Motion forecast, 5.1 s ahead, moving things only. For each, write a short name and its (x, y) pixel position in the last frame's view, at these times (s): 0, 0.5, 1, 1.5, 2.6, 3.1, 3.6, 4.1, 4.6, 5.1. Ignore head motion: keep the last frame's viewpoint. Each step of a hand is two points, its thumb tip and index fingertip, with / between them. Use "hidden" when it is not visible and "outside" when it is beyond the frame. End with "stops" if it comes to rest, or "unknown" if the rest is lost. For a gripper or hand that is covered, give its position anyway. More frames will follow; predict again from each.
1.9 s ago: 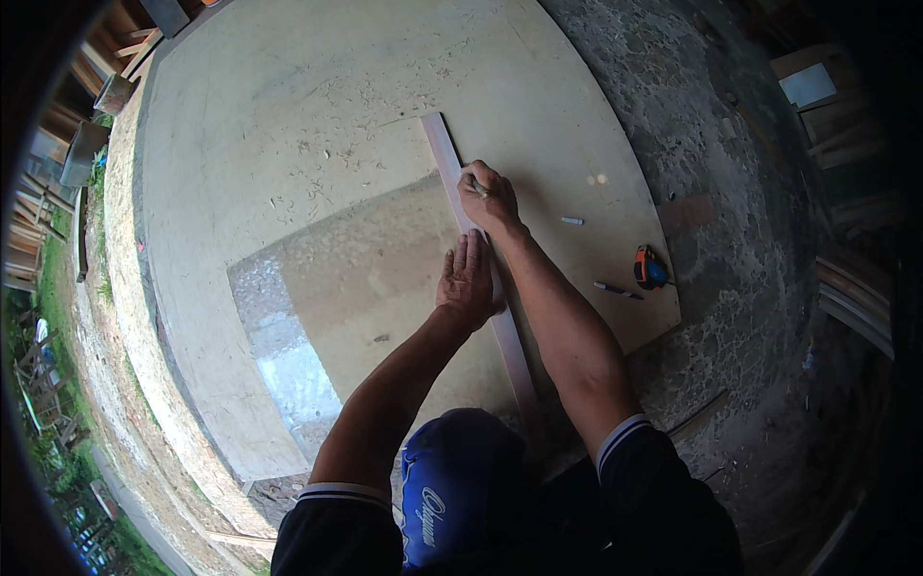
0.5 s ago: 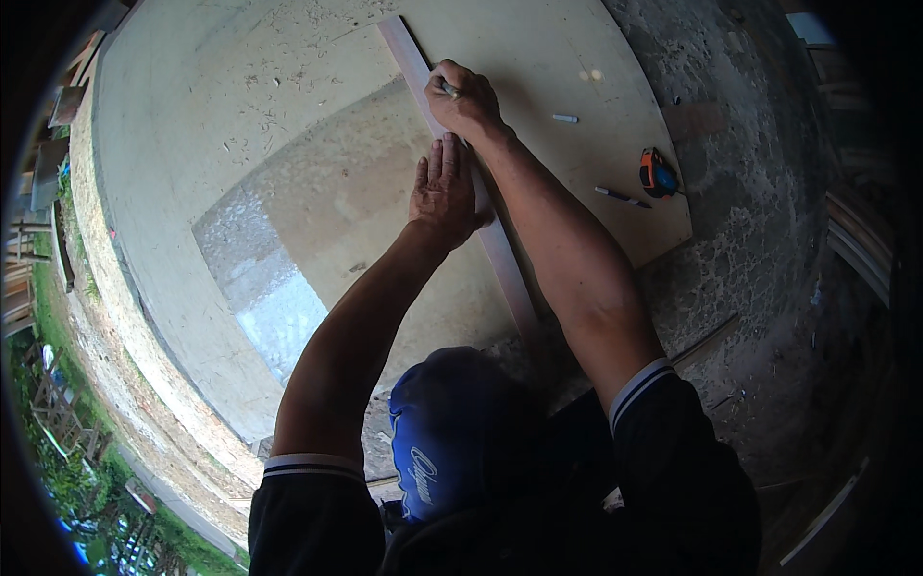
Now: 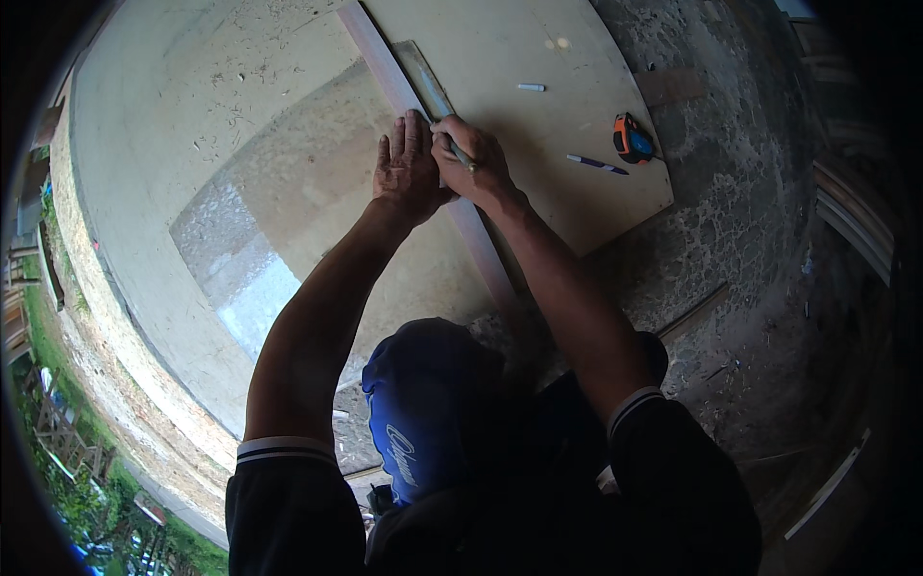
long wooden straightedge: (440, 166) (437, 163) (445, 170) (444, 147) outside outside stops
metal glass cutter: (456, 150) (535, 306) hidden hidden (560, 58) (573, 293) (559, 315) (552, 309) (560, 316) (571, 289)
large glass pane: (329, 216) (329, 216) (329, 216) (329, 216) (329, 216) (346, 230) (353, 245) (351, 244) (334, 240) (328, 246)
narrow glass strip: hidden hidden hidden hidden hidden hidden hidden hidden (484, 182) (488, 124)
left hand: (452, 191)/(427, 119) (448, 190)/(419, 119) (449, 189)/(422, 118) (467, 186)/(434, 115) (482, 325)/(496, 316) (474, 301)/(490, 297) (471, 314)/(484, 311) (489, 301)/(503, 297) (486, 300)/(500, 297) (471, 334)/(479, 321)
right hand: (438, 139)/(441, 132) (512, 286)/(508, 274) (538, 336)/(537, 330) (522, 307)/(525, 299) (563, 37)/(550, 23) (539, 269)/(539, 276) (523, 288)/(522, 295) (513, 289)/(509, 292) (522, 285)/(514, 289) (539, 232)/(532, 234)

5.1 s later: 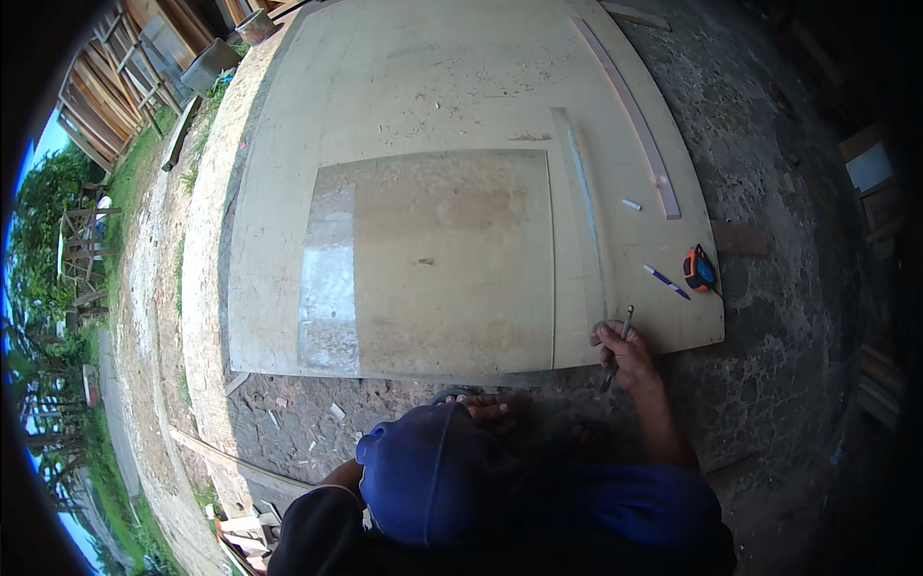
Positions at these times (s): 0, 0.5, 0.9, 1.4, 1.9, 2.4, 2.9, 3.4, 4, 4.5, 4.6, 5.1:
metal glass cutter: (617, 347) (626, 288) (651, 295) (604, 345) (624, 310) (645, 309) stops
narrow glass strip: (590, 216) (590, 180) (581, 172) stops
orange and black tape measure: (698, 269) (698, 269) (698, 269) (698, 269) (698, 269) (698, 269) (692, 265) (562, 303) (435, 378) (360, 439) (366, 452) (347, 409)
purple and white marker pen: (666, 282) (666, 282) (666, 282) (666, 282) (666, 282) (656, 273) (697, 262) (582, 314) (444, 328) (485, 97) (466, 119) (548, 134)
left hand: (503, 399)/(515, 397) (437, 385)/(448, 383) (439, 381)/(452, 386) (436, 381)/(446, 390) (431, 388)/(439, 397) (427, 383)/(436, 396) (464, 369)/(474, 379) (535, 316)/(552, 289) (457, 397)/(454, 353) (393, 412)/(403, 420) (390, 417)/(400, 427) (344, 378)/(355, 381)
right hand: (600, 326)/(594, 330) (613, 264)/(611, 264) (638, 282)/(639, 278) (600, 352)/(602, 345) (635, 322)/(625, 303) (663, 288)/(657, 275) (690, 280)/(705, 247) (560, 342)/(575, 268) (445, 353)/(459, 338) (454, 86)/(464, 93) (435, 106)/(446, 110) (524, 138)/(531, 121)

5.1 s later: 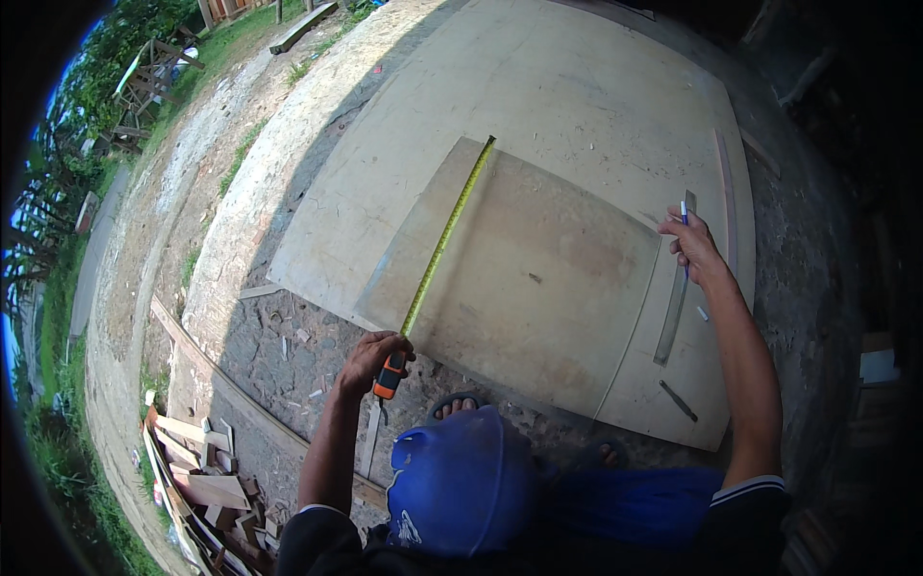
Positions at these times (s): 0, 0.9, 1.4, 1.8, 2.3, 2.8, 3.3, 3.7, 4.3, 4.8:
orange and black tape measure: (389, 374) (374, 370) (377, 375) (375, 377) (374, 379) (374, 380) (374, 379) (375, 380) (375, 379) (431, 403)
purple and white marker pen: (685, 230) (531, 220) (461, 214) (435, 215) (433, 217) (431, 219) (431, 219) (431, 219) (432, 216) (523, 155)
left hand: (402, 343)/(411, 351) (385, 338)/(393, 350) (388, 341)/(393, 354) (387, 343)/(393, 358) (386, 343)/(392, 360) (385, 344)/(392, 360) (385, 343)/(393, 359) (385, 344)/(393, 360) (386, 343)/(393, 360) (444, 361)/(453, 379)
right hand: (666, 223)/(670, 210) (511, 184)/(505, 222) (440, 221)/(448, 230) (426, 236)/(428, 237) (429, 243)/(432, 244) (430, 243)/(430, 246) (430, 243)/(430, 245) (429, 242)/(429, 245) (423, 240)/(427, 241) (500, 163)/(502, 170)

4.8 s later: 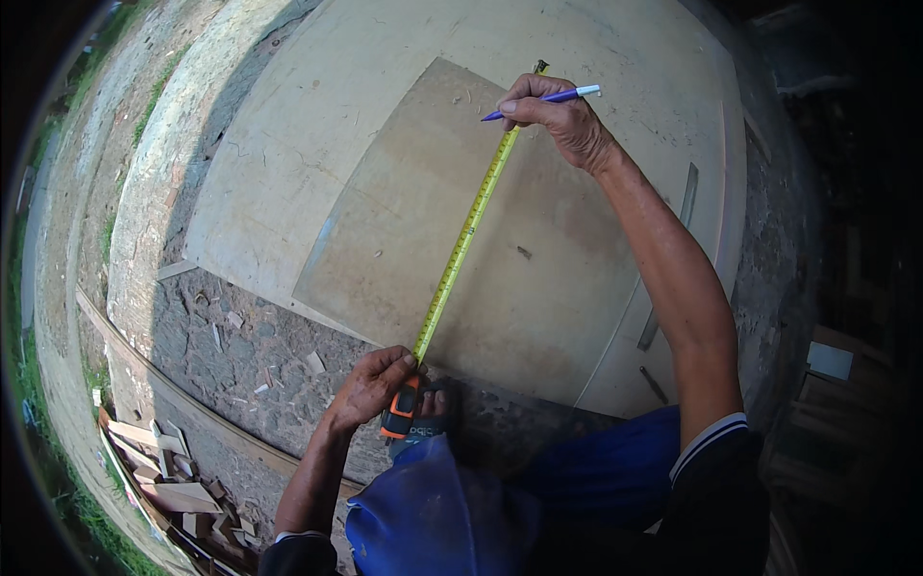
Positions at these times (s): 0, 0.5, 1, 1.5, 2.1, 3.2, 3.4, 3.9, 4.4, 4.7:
orange and black tape measure: (401, 409) (547, 451) (542, 454) (530, 451) (523, 449) (521, 449) (523, 448) (524, 448) (529, 449) (548, 448)
purple and white marker pen: (542, 102) (721, 208) (717, 225) (682, 218) (594, 293) (590, 295) (591, 294) (595, 296) (606, 290) (685, 226)
left hand: (413, 357)/(424, 376) (550, 420)/(550, 433) (545, 426)/(547, 439) (535, 420)/(536, 433) (529, 417)/(530, 432) (528, 417)/(528, 432) (529, 418)/(528, 432) (530, 417)/(531, 431) (535, 419)/(534, 433) (563, 405)/(562, 425)
right hand: (507, 107)/(505, 114) (703, 199)/(696, 201) (701, 216)/(693, 218) (656, 227)/(651, 228) (592, 323)/(588, 321) (591, 323)/(586, 321) (590, 323)/(586, 321) (591, 323)/(587, 322) (591, 313)/(589, 313) (674, 214)/(643, 223)

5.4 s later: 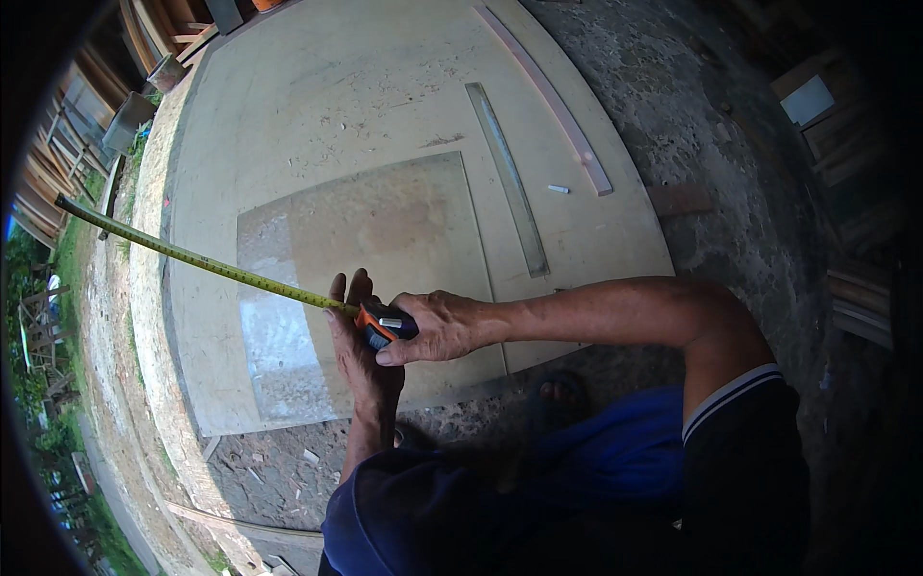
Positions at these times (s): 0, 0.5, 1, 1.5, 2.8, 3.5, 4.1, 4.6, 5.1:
long wooden straightedge: (549, 92) (549, 92) (549, 92) (540, 88) (346, 231) (279, 368) (226, 438) (226, 432) (220, 424)
orange and black tape measure: (381, 325) (482, 153) (550, 134) (542, 148) stops
purple and white marker pen: (397, 324) (519, 159) (552, 136) (580, 136) (538, 269) (441, 375) (508, 291) (511, 298) (517, 293)
left hand: (322, 317)/(346, 282) (284, 371)/(288, 344) (287, 401)/(285, 384) (294, 425)/(284, 420) (397, 410)/(415, 417) (315, 373)/(332, 357) (232, 429)/(243, 429) (239, 422)/(223, 430) (420, 325)/(389, 292)
right hand: (385, 364)/(409, 321) (479, 157)/(498, 166) (532, 147)/(570, 136) (584, 148)/(593, 141) (528, 280)/(515, 246) (444, 384)/(430, 355) (520, 296)/(507, 284) (525, 301)/(509, 286) (528, 299)/(512, 284)

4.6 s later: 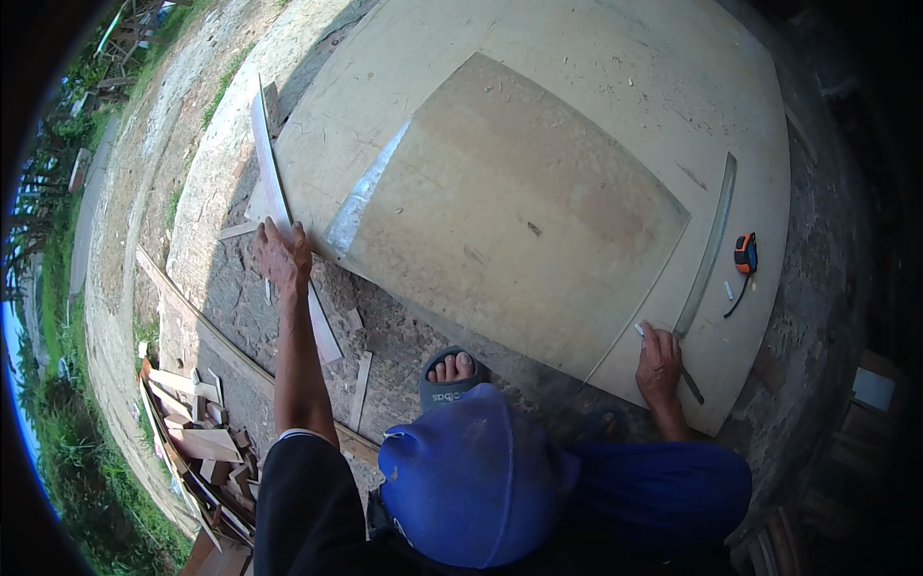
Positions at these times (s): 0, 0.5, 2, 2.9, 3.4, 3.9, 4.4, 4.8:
left hand: (299, 223)/(273, 217) (580, 295)/(577, 245) (535, 246)/(530, 198) (560, 336)/(567, 286) (487, 277)/(465, 232) (396, 242)/(365, 213) (420, 213)/(416, 179) (379, 165)/(370, 136)

